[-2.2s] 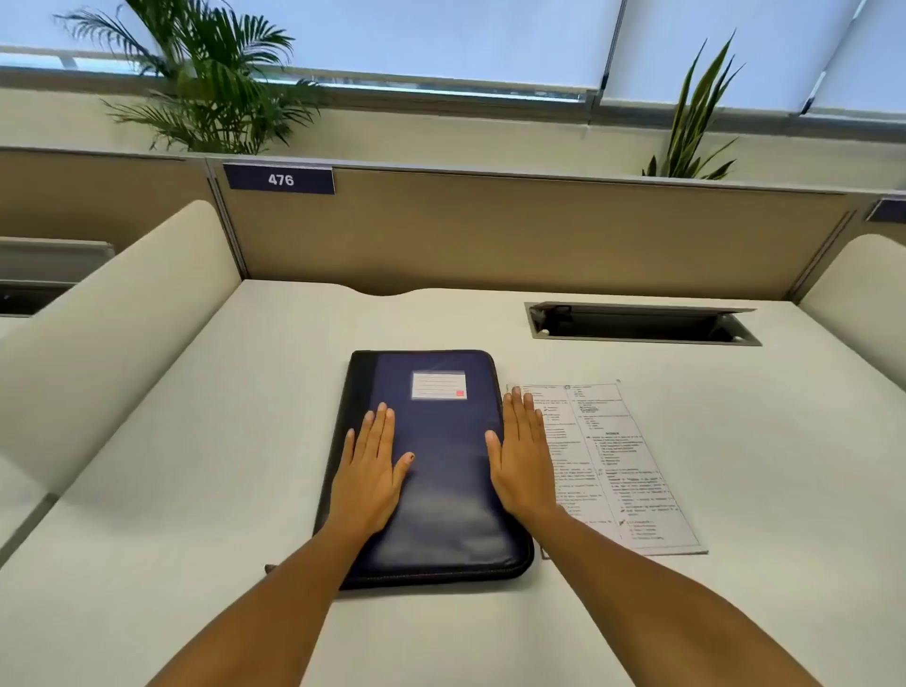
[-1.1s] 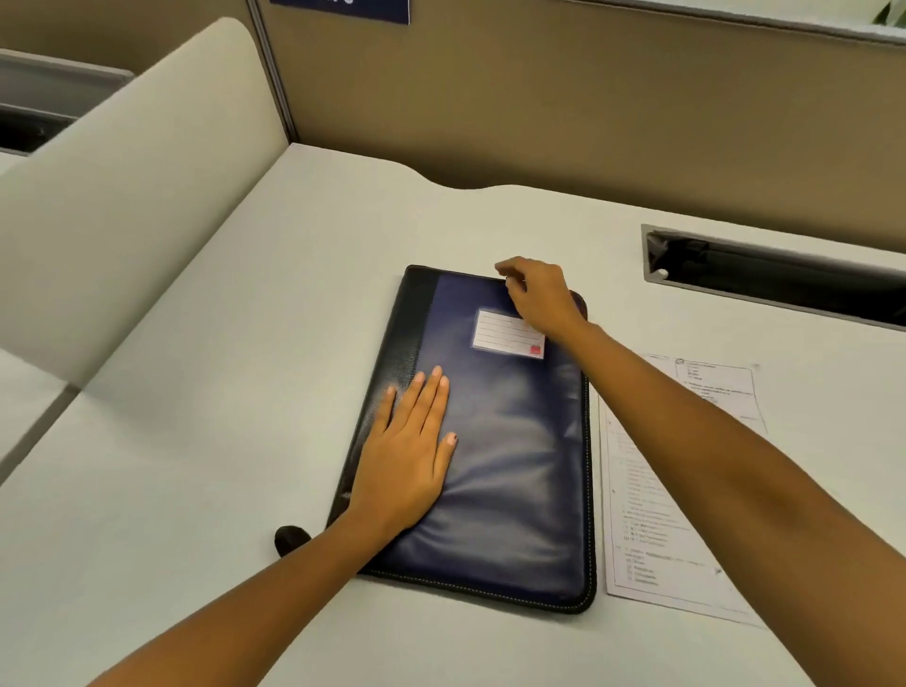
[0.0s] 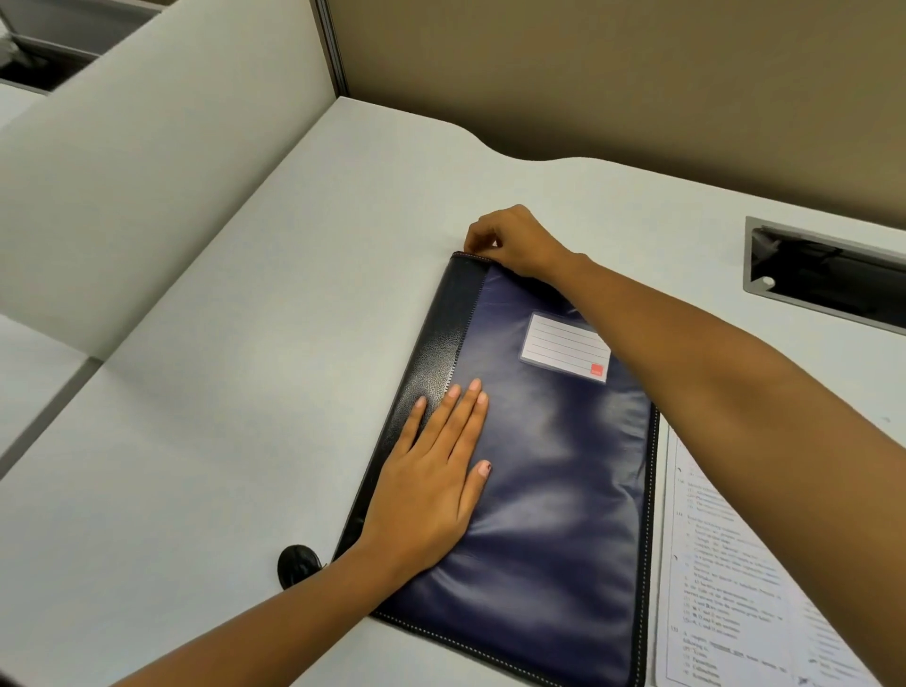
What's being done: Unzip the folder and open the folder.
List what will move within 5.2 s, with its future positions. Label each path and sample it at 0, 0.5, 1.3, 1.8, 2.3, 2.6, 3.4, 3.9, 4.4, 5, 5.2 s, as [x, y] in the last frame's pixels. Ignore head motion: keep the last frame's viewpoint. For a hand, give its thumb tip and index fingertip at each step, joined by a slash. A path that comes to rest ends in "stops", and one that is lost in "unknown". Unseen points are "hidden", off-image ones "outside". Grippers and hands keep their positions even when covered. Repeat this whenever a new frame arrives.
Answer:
navy zippered folder: [507, 463] [506, 462] [510, 458] [511, 461] [513, 469] [516, 474] [516, 472] [515, 473] [518, 477] [515, 491] [514, 489]
left hand: [484, 455]/[477, 394] [478, 452]/[474, 392] [478, 454]/[474, 394] [480, 457]/[474, 394] [482, 463]/[480, 396] [483, 464]/[482, 397] [484, 463]/[483, 397] [483, 463]/[479, 397] [480, 455]/[480, 395] [507, 682]/[523, 542] [501, 681]/[518, 550]
right hand: [484, 254]/[475, 256] [529, 255]/[527, 260] [674, 314]/[671, 311] [685, 385]/[677, 381] [690, 475]/[682, 467] [690, 472]/[683, 466] [691, 460]/[679, 455] [679, 533]/[665, 524] [670, 675]/[654, 665] outside outside

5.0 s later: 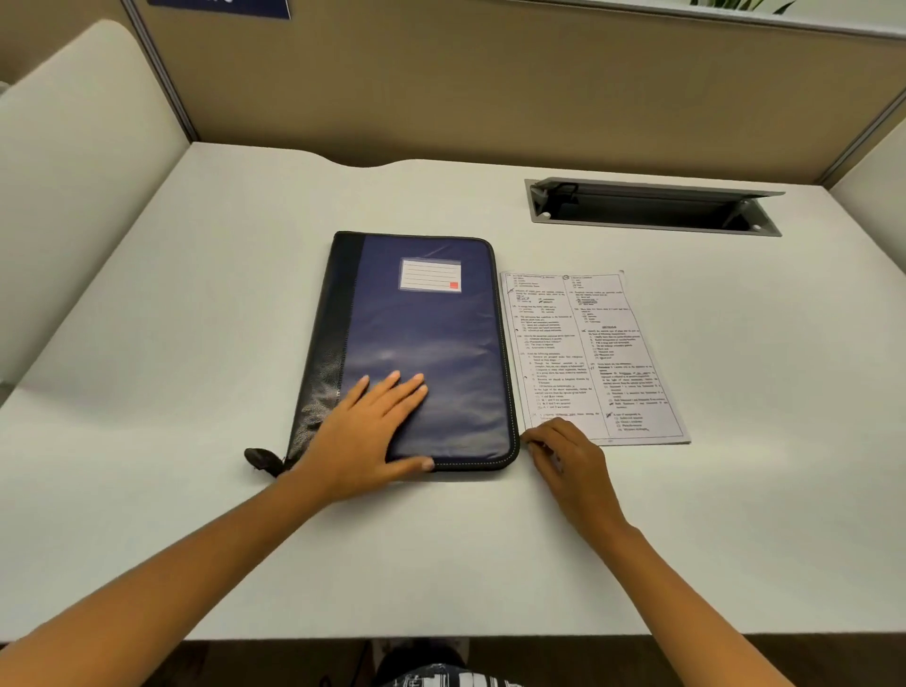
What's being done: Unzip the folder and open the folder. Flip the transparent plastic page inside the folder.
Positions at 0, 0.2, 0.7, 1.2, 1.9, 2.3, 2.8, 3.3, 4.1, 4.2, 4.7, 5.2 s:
navy zippered folder: [406, 347] [407, 347] [409, 347] [408, 345] [407, 347] [407, 347] [412, 346] [410, 347] [397, 330] [382, 328] [307, 352] [305, 360]
left hand: [433, 459]/[423, 385] [433, 473]/[422, 392] [435, 471]/[419, 397] [441, 485]/[430, 430] [432, 469]/[414, 485] [420, 476]/[405, 492] [285, 485]/[277, 507] [274, 489]/[256, 489] [365, 434]/[347, 380] [338, 425]/[324, 376] [178, 427]/[220, 425] [169, 452]/[199, 459]
right hand: [533, 447]/[527, 441] [534, 448]/[527, 443] [510, 483]/[503, 472] [456, 485]/[455, 475] [492, 454]/[508, 440] [511, 438]/[514, 448] [519, 434]/[521, 443] [518, 433]/[521, 445] [512, 376]/[493, 373] [496, 376]/[480, 371] [424, 437]/[434, 390] [429, 439]/[439, 392]

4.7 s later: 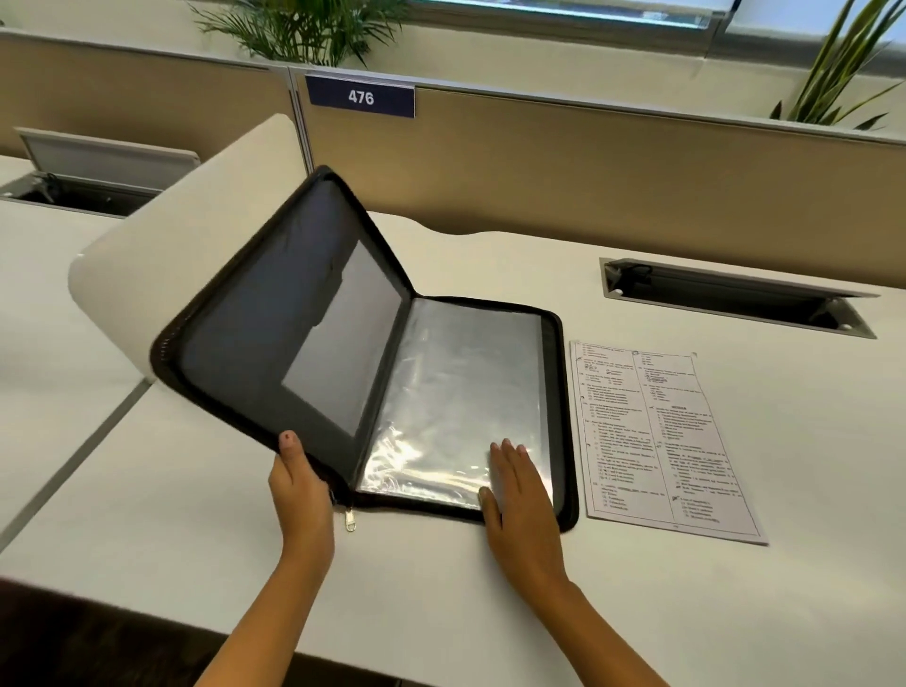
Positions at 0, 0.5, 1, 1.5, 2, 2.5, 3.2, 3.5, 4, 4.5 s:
transparent plastic page: [464, 399] [464, 399] [464, 399] [466, 405] [460, 398] [437, 385] [303, 367] stops
transparent plastic page: hidden hidden hidden hidden hidden hidden [463, 398] [466, 407] [458, 391] [412, 392]
left hand: [281, 436]/[308, 442] [261, 460]/[279, 471] [319, 446]/[263, 420] [436, 435]/[416, 387] [442, 435]/[419, 389] [469, 384]/[462, 372] [339, 363]/[315, 333] [412, 403]/[392, 369] [424, 396]/[409, 370] [392, 383]/[399, 369]
right hand: [485, 486]/[499, 442] [489, 489]/[503, 445] [500, 461]/[502, 437] [514, 363]/[524, 329] [513, 354]/[522, 312] [507, 373]/[504, 356] [500, 372]/[499, 349] [512, 345]/[526, 316] [516, 318]/[487, 335] [466, 367]/[453, 357]

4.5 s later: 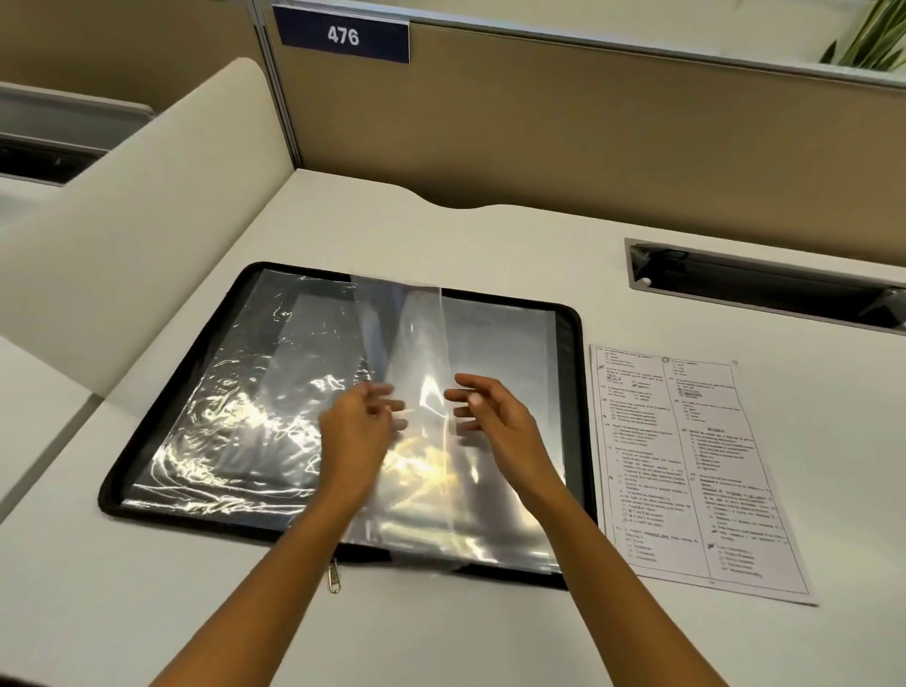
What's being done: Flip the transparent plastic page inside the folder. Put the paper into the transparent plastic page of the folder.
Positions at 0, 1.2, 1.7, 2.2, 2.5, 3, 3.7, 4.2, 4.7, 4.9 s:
transparent plastic page: [406, 416] [283, 384] stops
stack of printed paper: [685, 466] [685, 466] [685, 466] [684, 464] [682, 464] [693, 465] [760, 413] [808, 400] [817, 412] [814, 415]
left hand: [382, 409]/[390, 389] [407, 443]/[399, 402] [619, 486]/[613, 432] [638, 515]/[628, 447] [639, 516]/[631, 447] [638, 515]/[631, 447] [670, 362]/[665, 351] [704, 358]/[726, 363] [689, 381]/[721, 388] [683, 385]/[715, 390]
right hand: [471, 396]/[455, 380] [546, 441]/[546, 413] [740, 503]/[768, 487] [768, 487]/[777, 499] [758, 468]/[770, 489] [761, 493]/[778, 478] [853, 467]/[864, 449] [872, 467]/[872, 461] [888, 481]/[894, 471] [872, 486]/[884, 474]

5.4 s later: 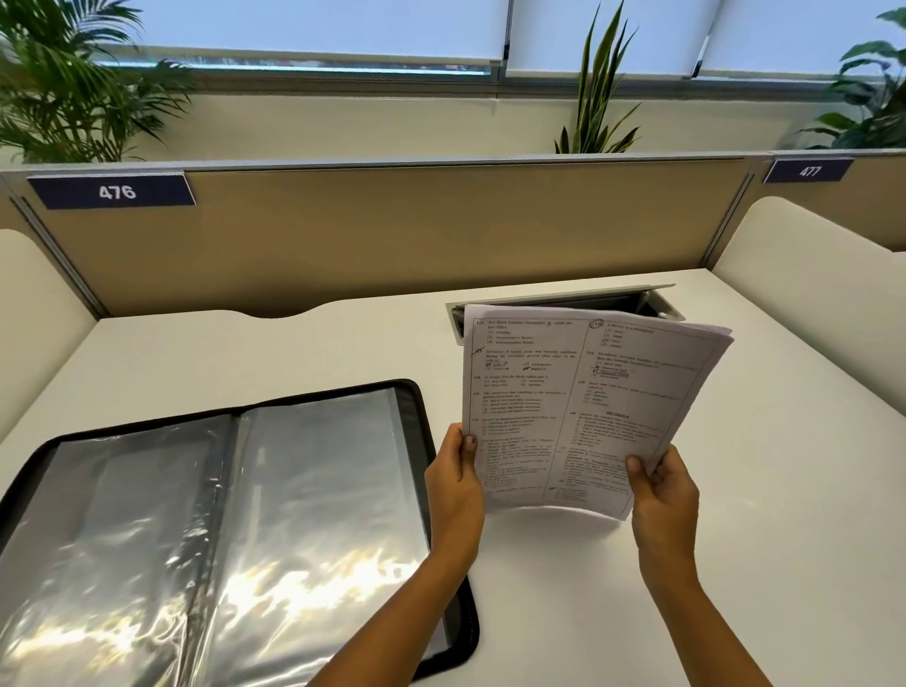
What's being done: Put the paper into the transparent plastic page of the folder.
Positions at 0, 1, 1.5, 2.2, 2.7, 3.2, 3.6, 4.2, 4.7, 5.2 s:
stack of printed paper: [571, 411] [391, 360] [370, 344] [338, 304] [329, 291] [330, 297] [328, 294] [334, 299] [332, 288] [318, 315]
left hand: [474, 435]/[492, 434] [296, 427]/[298, 409] [315, 426]/[309, 412] [317, 399]/[296, 399] [319, 400]/[311, 392] [325, 417]/[321, 414] [324, 403]/[314, 390] [313, 399]/[313, 395] [315, 402]/[316, 398] [313, 396]/[314, 391]
right hand: [630, 459]/[631, 444] [430, 390]/[420, 381] [404, 368]/[397, 362] [373, 339]/[369, 330] [360, 325]/[358, 317] [362, 329]/[360, 321] [361, 326]/[358, 318] [372, 325]/[370, 320] [371, 313]/[371, 314] [363, 325]/[363, 325]

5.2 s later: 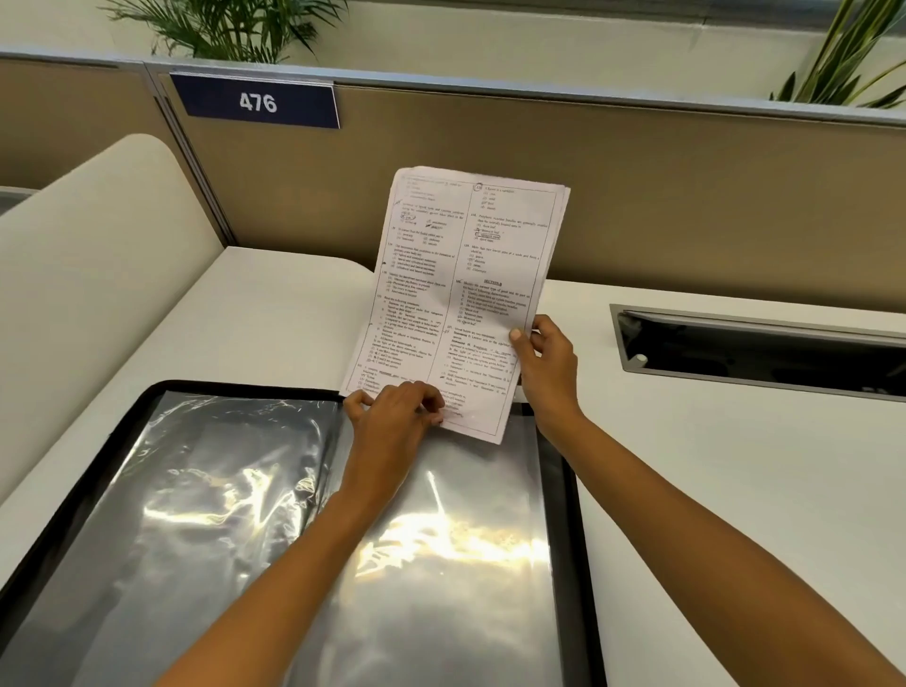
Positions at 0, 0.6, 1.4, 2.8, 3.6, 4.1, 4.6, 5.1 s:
stack of printed paper: [457, 299] [473, 307] [438, 385] [434, 439] [420, 552] [419, 577] [420, 594] [418, 612]
left hand: [437, 411]/[440, 406] [363, 400]/[382, 395] [391, 423]/[393, 386] [431, 460]/[423, 407] [429, 462]/[423, 407] [433, 460]/[420, 404] [433, 469]/[419, 414] [436, 470]/[416, 413]
right hand: [516, 328]/[514, 326] [530, 341]/[528, 323] [497, 388]/[489, 370] [495, 353]/[482, 333] [451, 396]/[439, 399] [430, 386]/[443, 419] [427, 385]/[439, 414] [423, 390]/[447, 417]

